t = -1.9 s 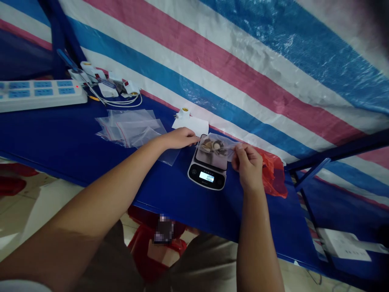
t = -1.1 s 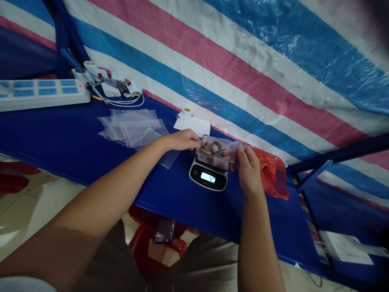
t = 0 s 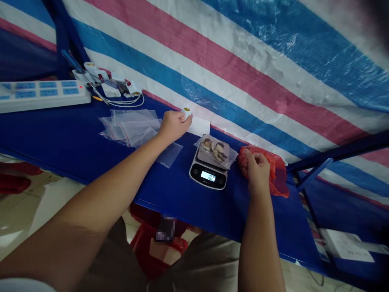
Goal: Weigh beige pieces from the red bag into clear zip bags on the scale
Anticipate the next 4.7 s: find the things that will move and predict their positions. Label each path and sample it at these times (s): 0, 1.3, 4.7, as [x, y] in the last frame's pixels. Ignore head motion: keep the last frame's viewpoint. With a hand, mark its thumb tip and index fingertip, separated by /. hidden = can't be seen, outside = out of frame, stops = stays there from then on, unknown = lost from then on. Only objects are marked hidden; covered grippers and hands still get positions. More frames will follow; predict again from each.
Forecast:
clear zip bag of beige pieces: [216, 151] [221, 128] [143, 91]
clear zip bag: [170, 154] [170, 154] [225, 235]
left hand: [191, 119]/[178, 124] [189, 135]/[187, 139] [259, 218]/[256, 222]

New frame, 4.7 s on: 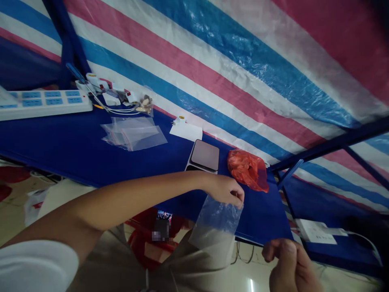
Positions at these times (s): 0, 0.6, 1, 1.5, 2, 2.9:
clear zip bag: [216, 223] [221, 233] [240, 222] [234, 225] [220, 229] [211, 229]
left hand: [241, 205]/[239, 209] [242, 227]/[242, 223] [239, 215]/[249, 215] [237, 229]/[243, 217] [235, 231]/[243, 219] [225, 236]/[243, 232]
right hand: [281, 235]/[268, 251] [243, 223]/[249, 220] [257, 222]/[265, 230] [279, 243]/[276, 236] [239, 222]/[239, 220] [232, 219]/[225, 212]

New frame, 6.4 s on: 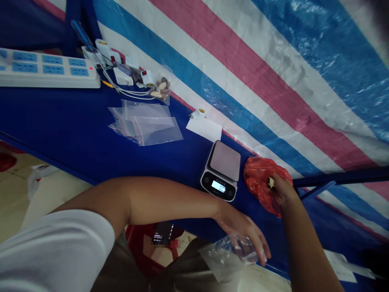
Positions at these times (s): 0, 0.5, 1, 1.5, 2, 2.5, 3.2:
clear zip bag: [229, 255] [229, 255] [230, 253] [233, 238] stops
handful of beige pieces: [271, 182] [274, 184] [276, 190] [286, 204] [279, 181] [272, 194] [270, 198]
left hand: [267, 267]/[269, 260] [270, 266]/[269, 259] [268, 263]/[271, 257] [271, 241]/[270, 234] [272, 243]/[271, 236] [273, 242]/[271, 235] [274, 245]/[271, 237]
right hand: [267, 172]/[265, 172] [271, 173]/[272, 175] [270, 173]/[271, 179] [278, 181]/[282, 193] [286, 166]/[273, 172] [275, 186]/[261, 186] [270, 192]/[258, 190]

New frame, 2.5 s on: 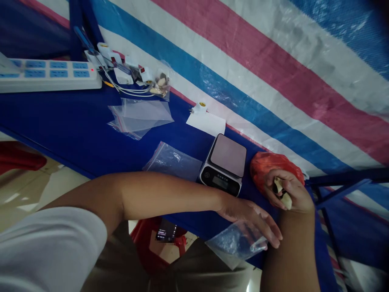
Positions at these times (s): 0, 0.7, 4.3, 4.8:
clear zip bag: [236, 243] [237, 245] [226, 235] [226, 235]
handful of beige pieces: [282, 193] [279, 197] hidden [184, 252]
left hand: [282, 249]/[281, 241] [283, 254]/[282, 243] [268, 230]/[268, 216] [267, 230]/[268, 216]
right hand: [285, 183]/[268, 184] [278, 190]/[265, 188] unknown

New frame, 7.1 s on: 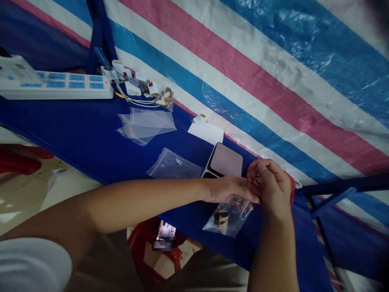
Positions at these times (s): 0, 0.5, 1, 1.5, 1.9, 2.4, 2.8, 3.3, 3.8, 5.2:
clear zip bag: [228, 215] [229, 214] [229, 208] [251, 170] [233, 166] [232, 162] stops
handful of beige pieces: [221, 218] [221, 217] [222, 210] [239, 171] [226, 164] [224, 160] stops
left hand: [260, 203]/[261, 198] [259, 201]/[255, 199] [260, 194]/[260, 191] [244, 167]/[249, 156] [222, 130]/[219, 128] [221, 138]/[220, 136] [214, 131]/[212, 132] [214, 132]/[212, 133] [214, 134]/[213, 134] [216, 138]/[210, 139]
right hand: [258, 164]/[253, 168] [250, 167]/[247, 163] [259, 180]/[252, 173] [280, 160]/[281, 161] [256, 160]/[258, 162] [264, 158]/[259, 162] [271, 159]/[267, 164] [266, 159]/[261, 164] [281, 194]/[276, 198] [273, 198]/[272, 183]

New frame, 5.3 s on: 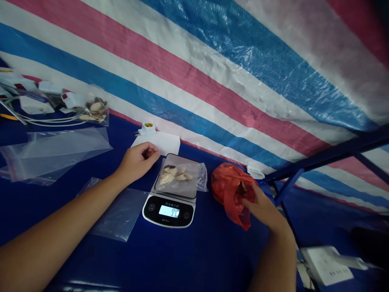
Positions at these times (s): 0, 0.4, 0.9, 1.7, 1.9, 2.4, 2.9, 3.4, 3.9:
single beige piece: hidden [244, 187] [238, 180] [206, 183] [190, 185] stops
left hand: [161, 154]/[158, 155] [161, 153]/[159, 154] [165, 154]/[163, 155] [163, 151]/[162, 152] [164, 151]/[162, 152] [164, 151]/[162, 152] [164, 151]/[163, 152] [164, 151]/[163, 152] [168, 158]/[166, 158]
right hand: [241, 197]/[240, 184] [245, 188]/[248, 187] [242, 176]/[245, 176] [210, 179]/[213, 179] [212, 177]/[210, 181] [215, 177]/[214, 180] [213, 177]/[211, 179] [211, 178]/[210, 179] [204, 181]/[204, 183]

